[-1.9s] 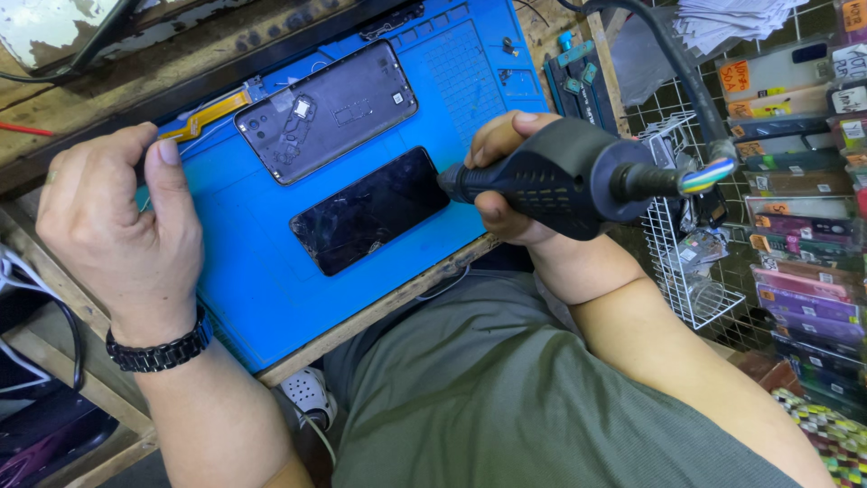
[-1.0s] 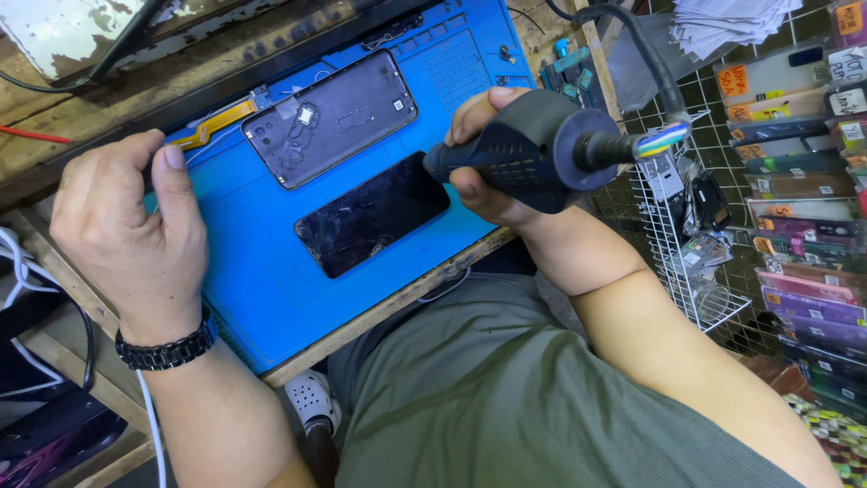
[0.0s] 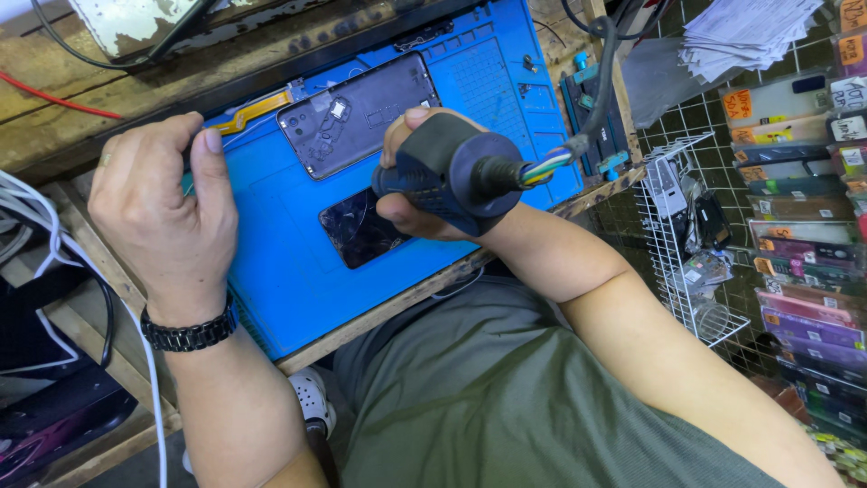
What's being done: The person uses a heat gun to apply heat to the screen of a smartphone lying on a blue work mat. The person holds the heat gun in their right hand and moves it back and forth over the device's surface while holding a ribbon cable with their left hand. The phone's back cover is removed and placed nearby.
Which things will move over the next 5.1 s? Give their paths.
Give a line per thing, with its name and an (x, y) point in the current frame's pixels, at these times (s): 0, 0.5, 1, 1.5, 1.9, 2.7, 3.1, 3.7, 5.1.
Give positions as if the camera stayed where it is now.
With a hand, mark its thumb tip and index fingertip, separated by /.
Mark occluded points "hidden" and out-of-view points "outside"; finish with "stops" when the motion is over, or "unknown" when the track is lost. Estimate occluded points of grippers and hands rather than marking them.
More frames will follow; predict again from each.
black heat gun: (450, 172) (380, 203) (391, 197) (380, 207) (431, 173) (391, 189) (440, 171) (514, 138) (516, 140)
right hand: (372, 212)/(390, 139) (311, 247)/(323, 174) (328, 246)/(340, 162) (322, 252)/(333, 170) (360, 218)/(372, 158) (335, 233)/(349, 181) (371, 213)/(389, 146) (439, 178)/(474, 105) (441, 174)/(477, 100)

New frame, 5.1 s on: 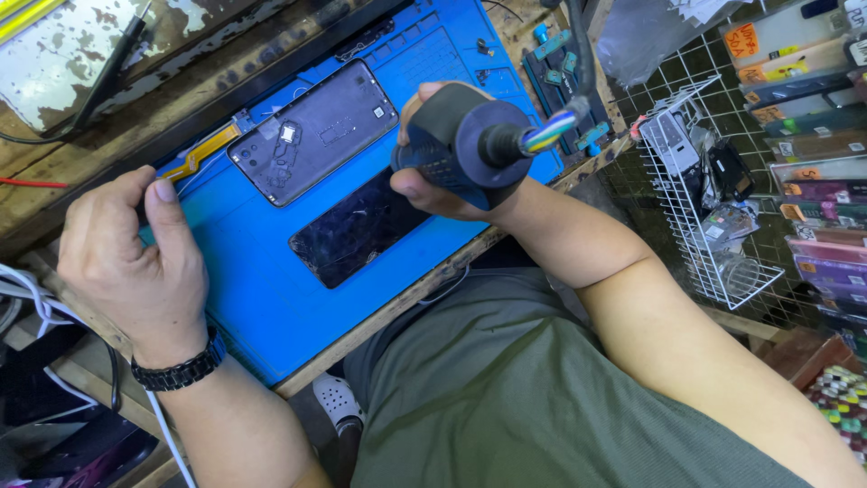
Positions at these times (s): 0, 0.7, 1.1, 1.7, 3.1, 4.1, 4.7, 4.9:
black heat gun: (463, 145) (502, 175) (513, 207) (480, 231) (435, 259) (374, 296) (408, 271) (432, 251)
right hand: (392, 190)/(414, 111) (426, 211)/(454, 125) (442, 245)/(472, 150) (418, 272)/(441, 177) (379, 307)/(381, 207) (324, 333)/(316, 244) (354, 313)/(359, 220) (377, 296)/(388, 204)

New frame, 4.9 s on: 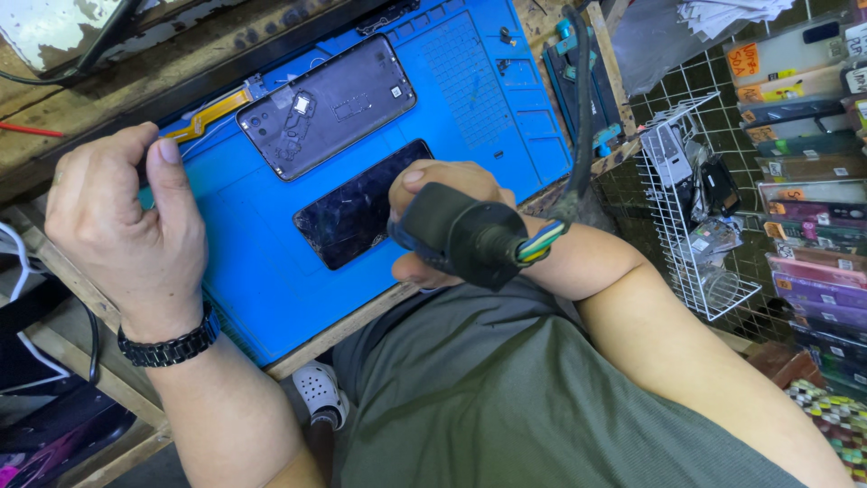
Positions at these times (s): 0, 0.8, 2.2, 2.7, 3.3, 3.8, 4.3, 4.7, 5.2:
black heat gun: (458, 233) (456, 237) (494, 116) (428, 132) (334, 188) (323, 190) (339, 188) (379, 163) (431, 149)
right hand: (394, 277)/(420, 181) (395, 277)/(421, 183) (411, 163)/(452, 65) (354, 193)/(374, 142) (278, 250)/(279, 208) (269, 251)/(277, 203) (285, 250)/(297, 160) (320, 226)/(334, 159) (351, 209)/(388, 153)

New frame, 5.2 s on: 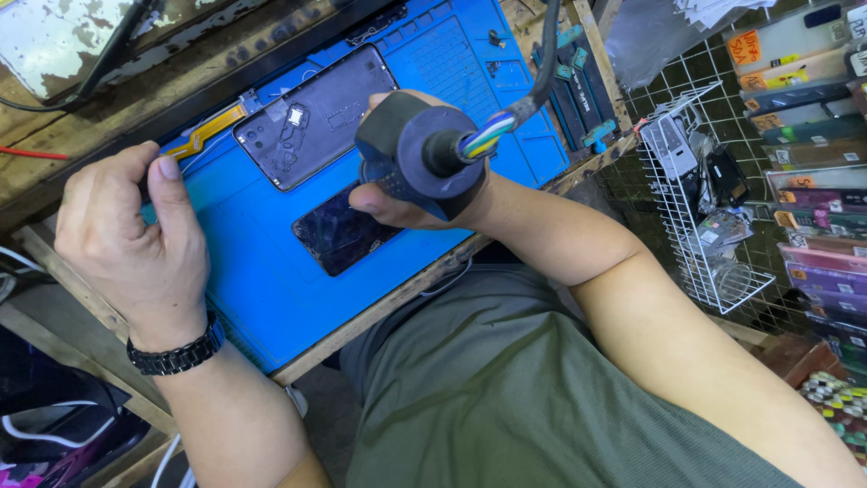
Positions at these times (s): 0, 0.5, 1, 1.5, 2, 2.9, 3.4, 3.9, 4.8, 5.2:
black heat gun: (417, 155) (329, 208) (341, 201) (416, 157) (434, 159) (449, 153) (490, 128) (439, 144) (490, 131) (488, 133)
right hand: (341, 217)/(376, 161) (288, 263)/(300, 170) (294, 251)/(311, 164) (350, 216)/(372, 154) (362, 207)/(387, 154) (375, 206)/(394, 155) (417, 176)/(439, 92) (368, 205)/(387, 154) (411, 175)/(431, 112) (410, 185)/(429, 111)

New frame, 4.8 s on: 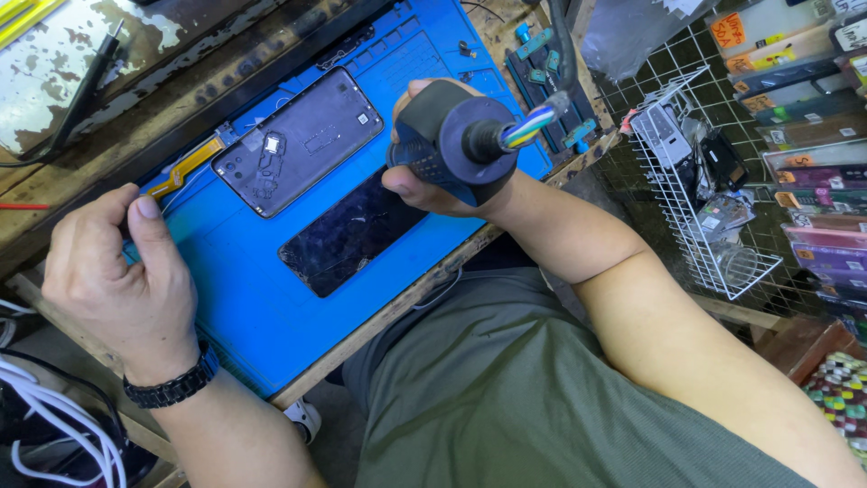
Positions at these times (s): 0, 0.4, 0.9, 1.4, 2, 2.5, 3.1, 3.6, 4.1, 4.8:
black heat gun: (454, 141) (450, 144) (457, 143) (473, 166) (475, 193) (469, 163) (398, 163) (323, 220) (267, 271) (377, 186)
right hand: (382, 190)/(394, 128) (379, 200)/(391, 127) (390, 198)/(409, 105) (405, 217)/(422, 135) (411, 235)/(423, 163) (397, 208)/(417, 121) (330, 227)/(347, 175) (278, 274)/(285, 201) (243, 310)/(247, 213) (320, 241)/(329, 167)

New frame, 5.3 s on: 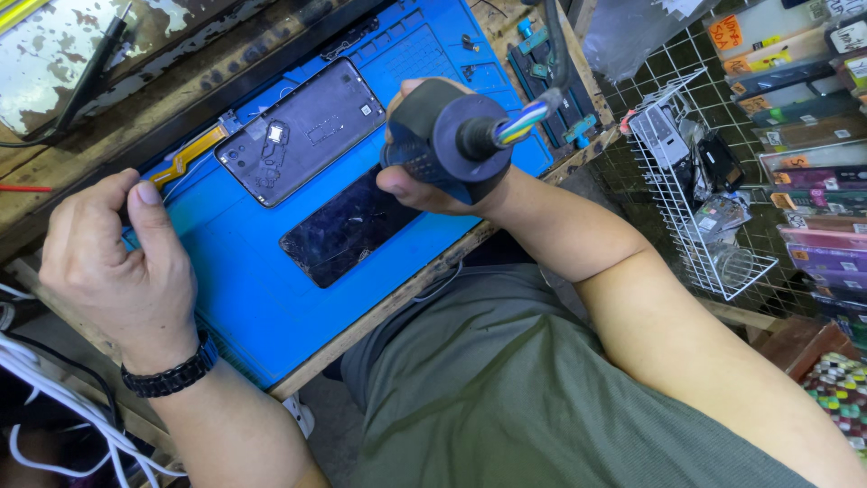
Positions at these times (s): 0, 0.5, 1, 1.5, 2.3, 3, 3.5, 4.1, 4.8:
black heat gun: (447, 141) (464, 154) (486, 193) (456, 218) (443, 224) (378, 275) (326, 313) (316, 306) (314, 311)
right hand: (377, 195)/(394, 145) (391, 201)/(404, 152) (421, 237)/(439, 151) (397, 262)/(431, 170) (388, 268)/(411, 176) (335, 317)/(343, 232) (298, 348)/(291, 257) (284, 346)/(280, 250) (289, 352)/(274, 257)

